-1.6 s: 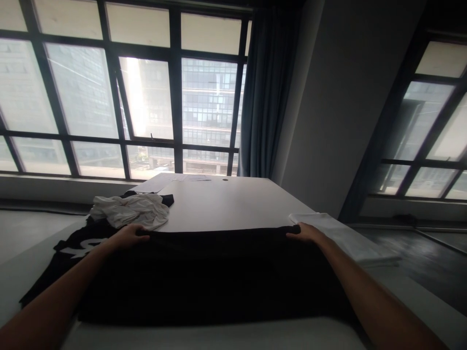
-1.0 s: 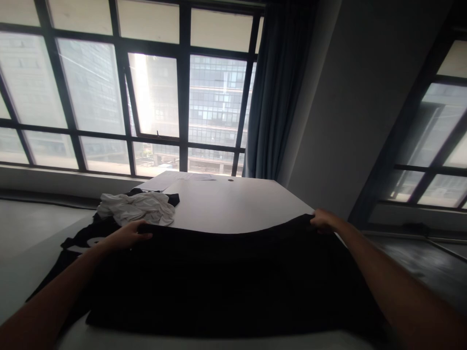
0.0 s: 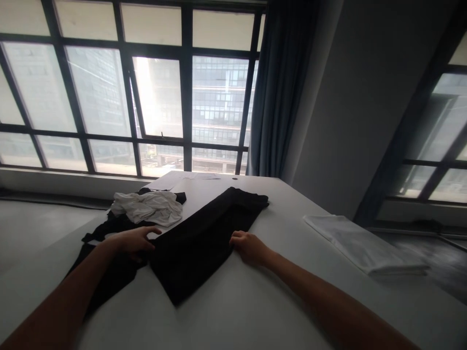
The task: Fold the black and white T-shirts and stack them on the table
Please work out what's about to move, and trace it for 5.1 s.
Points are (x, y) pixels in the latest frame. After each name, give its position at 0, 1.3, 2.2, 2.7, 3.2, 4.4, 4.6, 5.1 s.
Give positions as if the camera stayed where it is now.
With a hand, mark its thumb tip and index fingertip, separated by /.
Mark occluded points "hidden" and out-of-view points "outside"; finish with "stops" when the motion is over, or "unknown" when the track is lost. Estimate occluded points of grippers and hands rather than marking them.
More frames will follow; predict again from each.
plain black T-shirt: (204, 241) (266, 290) (275, 270) (249, 253) (251, 252) (259, 269) (270, 300) (251, 276)
left hand: (155, 249)/(163, 233) outside (234, 230)/(234, 236) (220, 251)/(218, 233) (221, 245)/(223, 233) (226, 301)/(227, 289) outside (224, 222)/(226, 216)
right hand: (239, 246)/(229, 249) outside (323, 251)/(309, 250) (274, 247)/(273, 237) (282, 248)/(276, 236) (305, 286)/(282, 250) (320, 297)/(294, 278) (272, 238)/(272, 227)

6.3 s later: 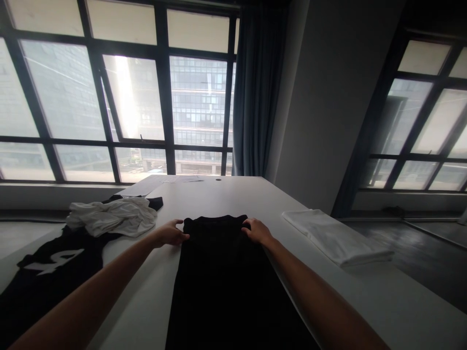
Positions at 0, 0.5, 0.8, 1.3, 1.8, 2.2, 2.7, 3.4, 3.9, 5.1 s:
plain black T-shirt: (223, 282) (222, 284) (222, 282) (226, 289) (228, 290) (230, 293) (218, 237) (218, 247) (212, 275) (212, 273)
left hand: (191, 235)/(184, 223) (186, 239)/(181, 232) (194, 228)/(186, 231) (194, 237)/(196, 223) (154, 343)/(194, 307) outside unknown
right hand: (243, 229)/(243, 224) (243, 228)/(243, 225) (243, 227)/(243, 225) (252, 234)/(247, 225) (288, 299)/(257, 250) (282, 306)/(256, 283) (250, 232)/(249, 231) (250, 256)/(250, 236) (250, 263)/(246, 243) (214, 278)/(214, 255)

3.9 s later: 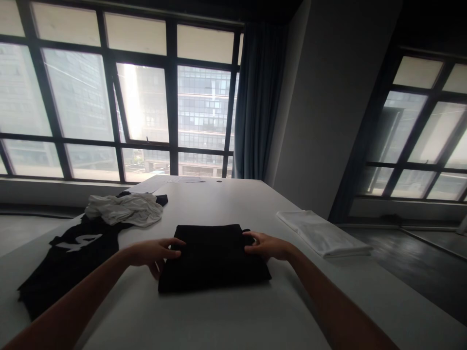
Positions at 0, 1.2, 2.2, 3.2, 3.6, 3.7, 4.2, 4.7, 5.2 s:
plain black T-shirt: (212, 257) (211, 256) (212, 258) (213, 257) (215, 257) (214, 257) (247, 234) (274, 215) (309, 211)
left hand: (181, 257)/(186, 245) (211, 261)/(212, 243) (203, 242)/(199, 228) (194, 246)/(191, 233) (184, 242)/(175, 238) (184, 242)/(180, 237) (188, 249)/(187, 239) (188, 251)/(189, 243) (188, 251)/(189, 243)
right hand: (244, 248)/(242, 234) (213, 258)/(214, 242) (222, 241)/(230, 229) unknown

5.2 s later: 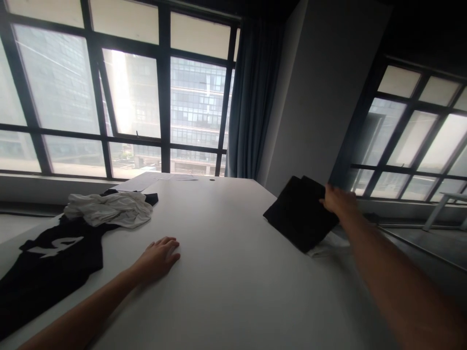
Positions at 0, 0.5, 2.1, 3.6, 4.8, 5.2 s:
plain black T-shirt: (301, 213) (307, 225) (309, 233) stops
white T-shirt: (109, 209) (109, 209) (214, 252) (203, 260) (205, 248) (207, 253)
left hand: (178, 254)/(179, 245) (178, 255)/(180, 247) (200, 260)/(206, 250) (187, 253)/(196, 251) (145, 253)/(144, 229) (167, 240)/(157, 250)
right hand: (319, 198)/(325, 189) (289, 224)/(297, 222) unknown

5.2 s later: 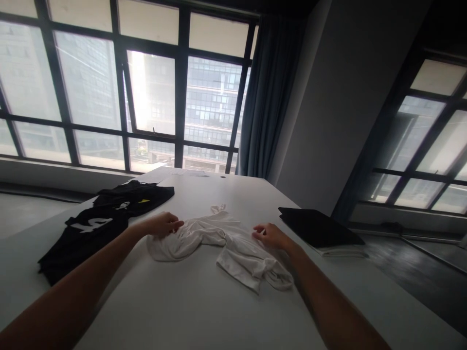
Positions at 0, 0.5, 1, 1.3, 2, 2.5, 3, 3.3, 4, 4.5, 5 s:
white T-shirt: (219, 241) (218, 244) (222, 248) (222, 233) (225, 232) (224, 241) (217, 240) (217, 233) (215, 222) (215, 222) (219, 233)
left hand: (184, 226)/(174, 234) (160, 229)/(158, 230) (179, 239)/(177, 235) (175, 208)/(171, 207) (170, 211)/(174, 204) (170, 231)/(172, 225) (170, 215)/(169, 217) (172, 214)/(171, 210) (174, 205)/(174, 202) (164, 239)/(165, 220) (162, 234)/(160, 228)
right hand: (252, 236)/(251, 233) (272, 226)/(266, 229) (253, 249)/(245, 241) (267, 222)/(264, 223) (273, 213)/(275, 207) (268, 216)/(268, 212) (277, 227)/(273, 220) (281, 221)/(282, 218) (255, 215)/(255, 209) (262, 242)/(260, 228) (281, 251)/(274, 236)

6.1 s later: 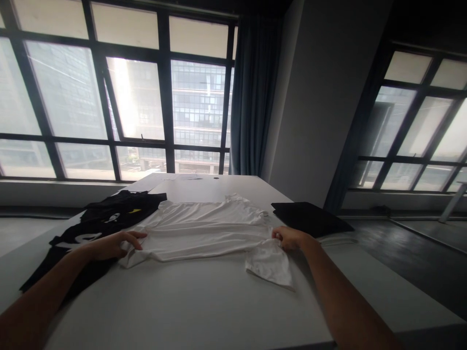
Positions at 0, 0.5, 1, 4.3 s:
left hand: (129, 255)/(140, 250) (134, 235)/(136, 237) (146, 226)/(147, 223) (139, 227)/(134, 228)
right hand: (284, 251)/(274, 243) (276, 230)/(272, 231) (276, 234)/(270, 225) (270, 212)/(270, 212)

